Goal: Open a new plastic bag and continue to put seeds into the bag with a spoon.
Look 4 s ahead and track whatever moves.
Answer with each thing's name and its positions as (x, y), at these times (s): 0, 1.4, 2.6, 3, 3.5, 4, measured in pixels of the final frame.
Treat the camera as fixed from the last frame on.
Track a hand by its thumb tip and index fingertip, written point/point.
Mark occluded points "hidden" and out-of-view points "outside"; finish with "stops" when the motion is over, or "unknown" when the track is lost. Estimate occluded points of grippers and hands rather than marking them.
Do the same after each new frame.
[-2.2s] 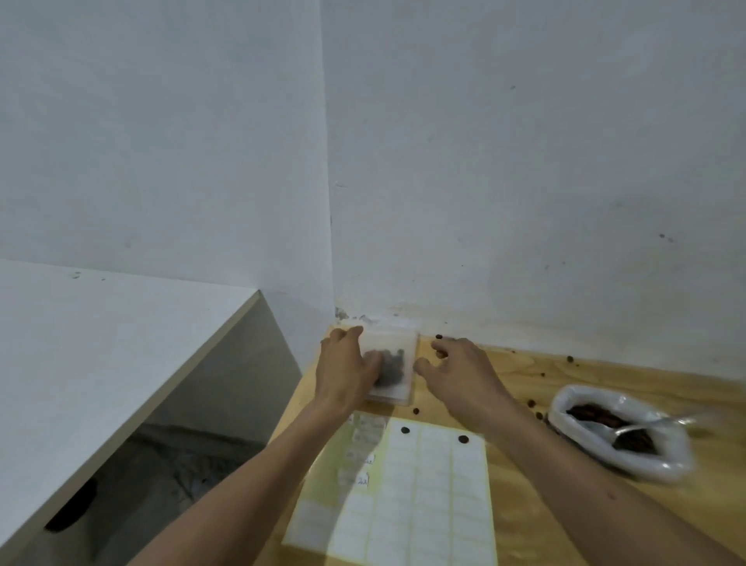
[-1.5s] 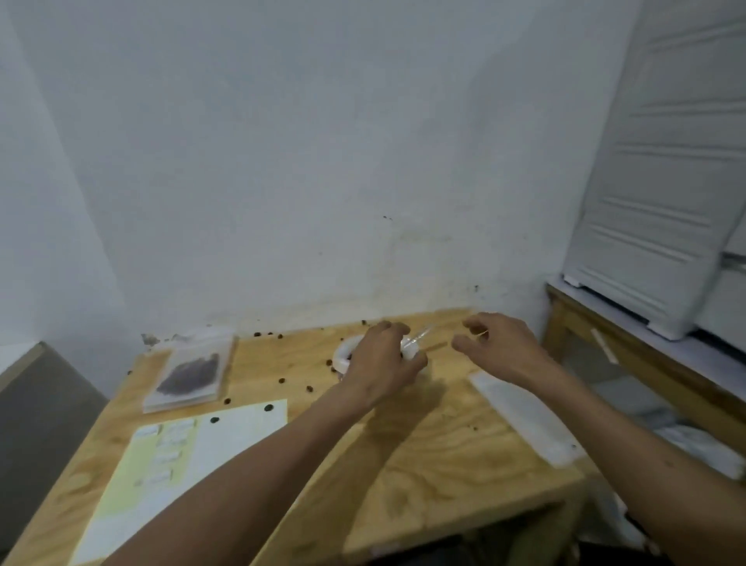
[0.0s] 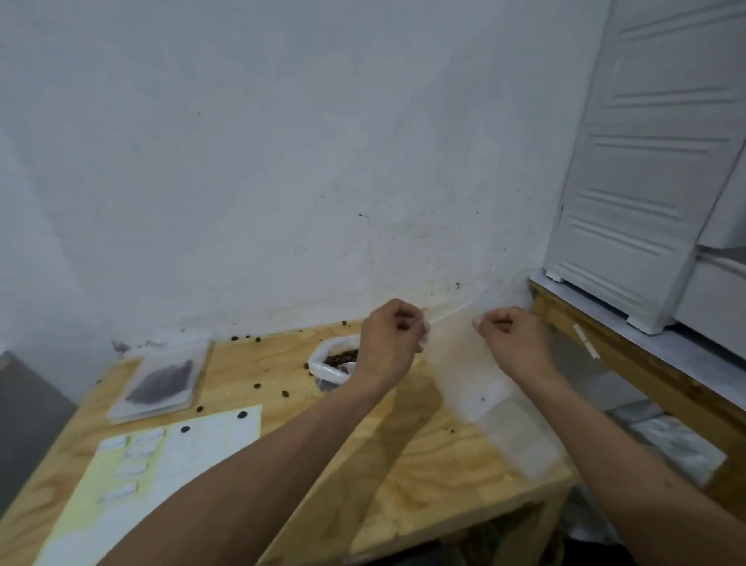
small clear zip bag: (464, 359) (269, 324) (272, 324) (260, 309) (269, 314) (259, 333)
left hand: (417, 322)/(417, 323) (263, 305)/(269, 309) (236, 293)/(250, 293) (293, 333)/(269, 255) (302, 334)/(284, 282) (301, 351)/(290, 314)
right hand: (475, 316)/(483, 320) (268, 284)/(277, 304) (285, 294)/(281, 302) (288, 293)/(278, 290) (288, 292)/(286, 288) (282, 329)/(281, 330)

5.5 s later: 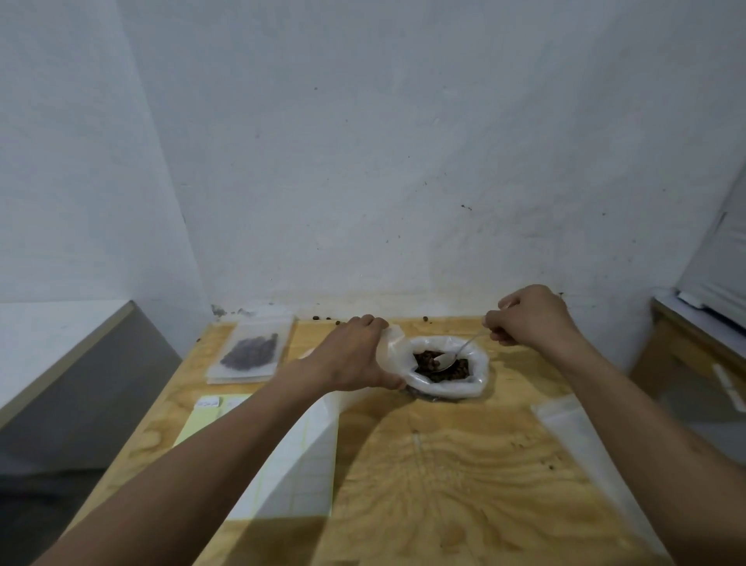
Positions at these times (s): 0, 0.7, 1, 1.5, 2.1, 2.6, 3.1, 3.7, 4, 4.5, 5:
small clear zip bag: (390, 352) (402, 346) (390, 337) (383, 335) (395, 342) (386, 341) (371, 334) (382, 343) (388, 330) (371, 335) (342, 352)
metal spoon: (465, 345) (462, 354) (462, 335) (446, 294) (477, 341) (456, 346) (436, 297) (463, 329) (460, 350) (457, 319) (418, 281)
white rolled-down bag of seeds: (444, 369) (444, 369) (444, 369) (444, 369) (444, 369) (444, 369) (444, 369) (444, 369) (433, 358) (427, 360) (427, 360)
left hand: (409, 385)/(386, 322) (419, 379)/(399, 322) (409, 362)/(385, 305) (408, 352)/(382, 298) (410, 375)/(392, 315) (402, 369)/(382, 309) (393, 355)/(369, 301) (391, 374)/(377, 313) (402, 349)/(380, 303) (391, 354)/(367, 302) (386, 329)/(358, 309)
right hand: (493, 324)/(503, 327) (482, 343)/(480, 361) (491, 324)/(489, 334) (471, 271)/(467, 293) (503, 316)/(510, 346) (483, 340)/(478, 351) (470, 278)/(466, 293) (482, 302)/(485, 328) (476, 338)/(468, 355) (489, 308)/(485, 320) (452, 258)/(447, 279)

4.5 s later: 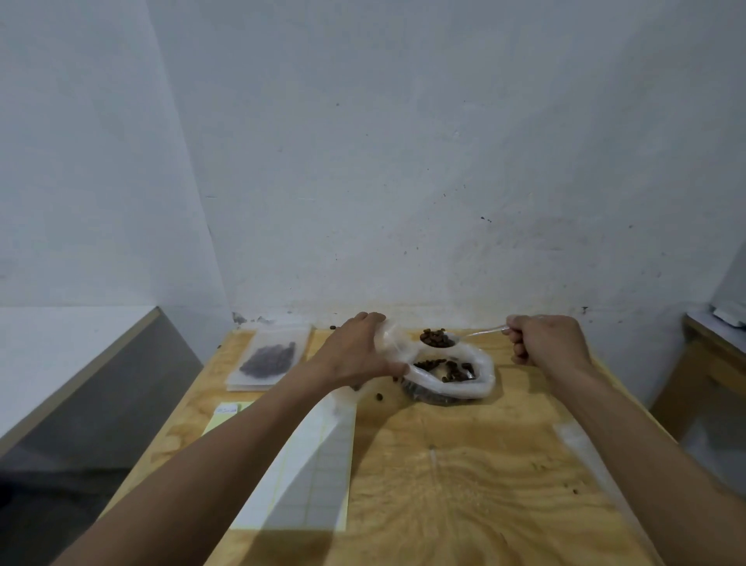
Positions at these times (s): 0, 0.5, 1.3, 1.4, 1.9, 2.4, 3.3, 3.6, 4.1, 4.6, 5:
small clear zip bag: (388, 347) (358, 363) (374, 343) (382, 342) (395, 338) (386, 344) (362, 357) (362, 351) (326, 336) (268, 337) (263, 352)
metal spoon: (476, 333) (439, 295) (468, 371) stops
left hand: (408, 366)/(384, 313) (403, 341)/(375, 320) (400, 303)/(389, 303) (404, 300)/(398, 303) (391, 277)/(380, 300) (360, 290)/(361, 296) (347, 296)/(348, 304) (345, 289)/(346, 296) (324, 328)/(306, 333) (257, 338)/(240, 345) (257, 347)/(235, 359)
right hand: (509, 321)/(505, 334) (471, 270)/(465, 292) (492, 347)/(513, 346) (481, 343)/(529, 315) (401, 330)/(404, 327) (398, 304)/(403, 295) (375, 308)/(378, 312) (372, 296)/(398, 305) (340, 346)/(342, 345) (286, 337)/(295, 347) (276, 352)/(290, 361)

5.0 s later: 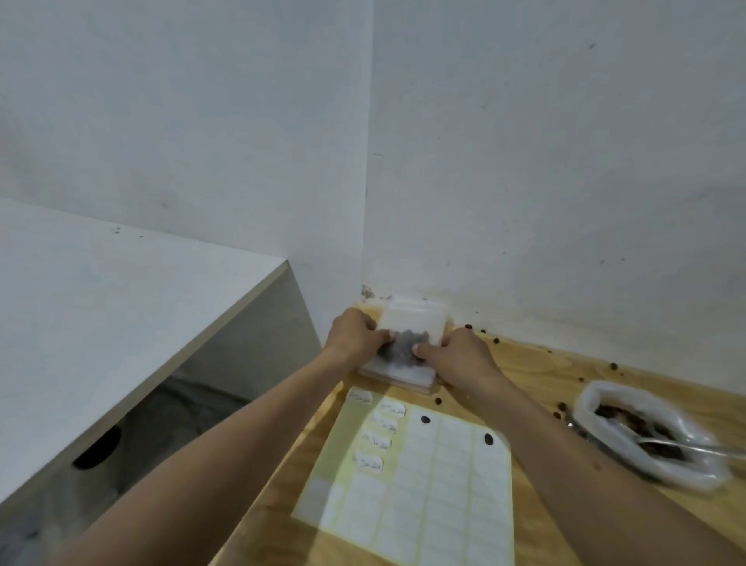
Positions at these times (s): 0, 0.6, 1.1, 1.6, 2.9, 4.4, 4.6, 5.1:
left hand: (391, 332)/(370, 342) (432, 326)/(405, 301) (687, 423)/(648, 370) outside (712, 325)/(715, 318) (672, 306)/(643, 290) (649, 375)/(620, 246) (632, 364)/(623, 266)
right hand: (416, 346)/(431, 361) (465, 343)/(487, 315) (741, 430)/outside outside outside (651, 309)/(637, 310) (657, 307)/(627, 295) (662, 302)/(636, 295)

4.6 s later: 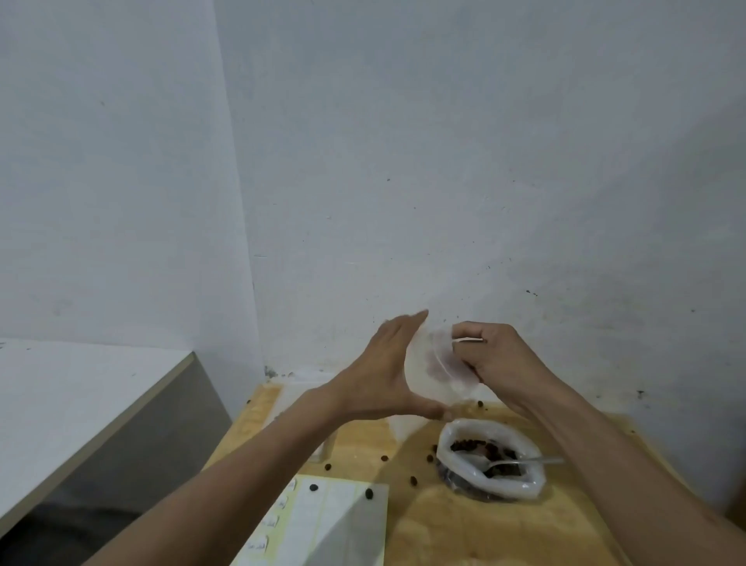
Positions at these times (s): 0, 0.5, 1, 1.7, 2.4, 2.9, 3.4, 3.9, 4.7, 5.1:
small clear zip bag: (431, 368) (440, 366) (451, 378) (431, 452) (444, 477) (476, 452) (430, 444) (419, 457) (466, 470) (422, 453)
metal spoon: (513, 462) (513, 462) (513, 462) (524, 462) (546, 439) (551, 465) (543, 425) (502, 391) (535, 457) (534, 416)
white rolled-down bag of seeds: (488, 461) (488, 461) (488, 461) (488, 461) (511, 466) (524, 465) (498, 459) (498, 459) (522, 465) (498, 457)
left hand: (450, 409)/(427, 313) (449, 402)/(436, 326) (466, 411)/(448, 334) (481, 443)/(453, 392) (499, 459)/(466, 443) (524, 430)/(497, 425) (463, 451)/(442, 407) (463, 456)/(440, 409) (517, 450)/(483, 442) (467, 429)/(433, 417)
right hand: (455, 355)/(434, 349) (465, 350)/(446, 348) (452, 373)/(446, 368) (532, 433)/(582, 461) (560, 411)/(565, 431) (582, 457)/(576, 482) (577, 417)/(570, 431) (534, 369)/(529, 392) (572, 450)/(564, 475) (570, 407)/(563, 421)

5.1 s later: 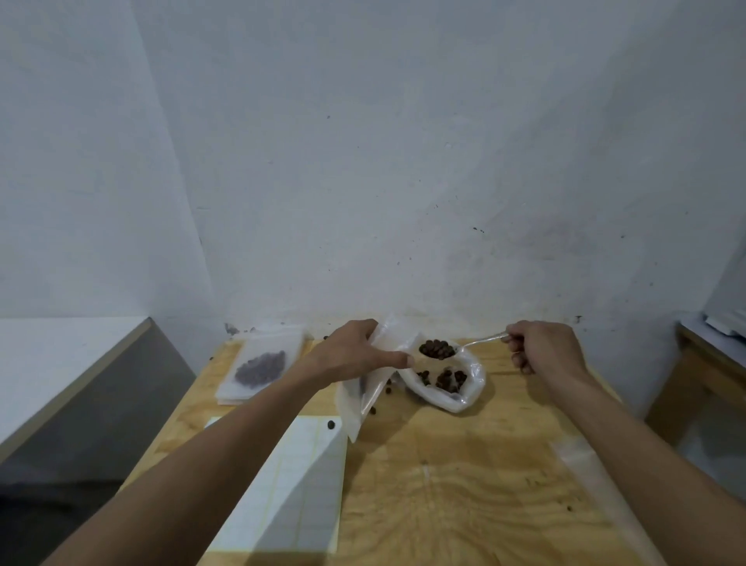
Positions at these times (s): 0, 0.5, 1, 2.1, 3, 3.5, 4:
small clear zip bag: (372, 379) (365, 390) (386, 397) (360, 371) (337, 366) (371, 339) (390, 353)
metal spoon: (478, 341) (443, 307) (480, 355) (469, 316) (455, 343) hidden hidden
white rolled-down bag of seeds: (446, 379) (446, 379) (449, 380) (409, 367) stops
left hand: (415, 356)/(386, 350) (412, 374)/(387, 359) (439, 378)/(418, 369) (399, 350)/(378, 345) (370, 332)/(342, 325) (377, 292)/(391, 305) (350, 307)/(354, 311)
right hand: (511, 330)/(504, 343) (472, 281)/(470, 306) (500, 334)/(503, 355) (505, 305)/(498, 317) (478, 328)/(473, 349) (390, 329)/(392, 315) (388, 345)/(398, 346)

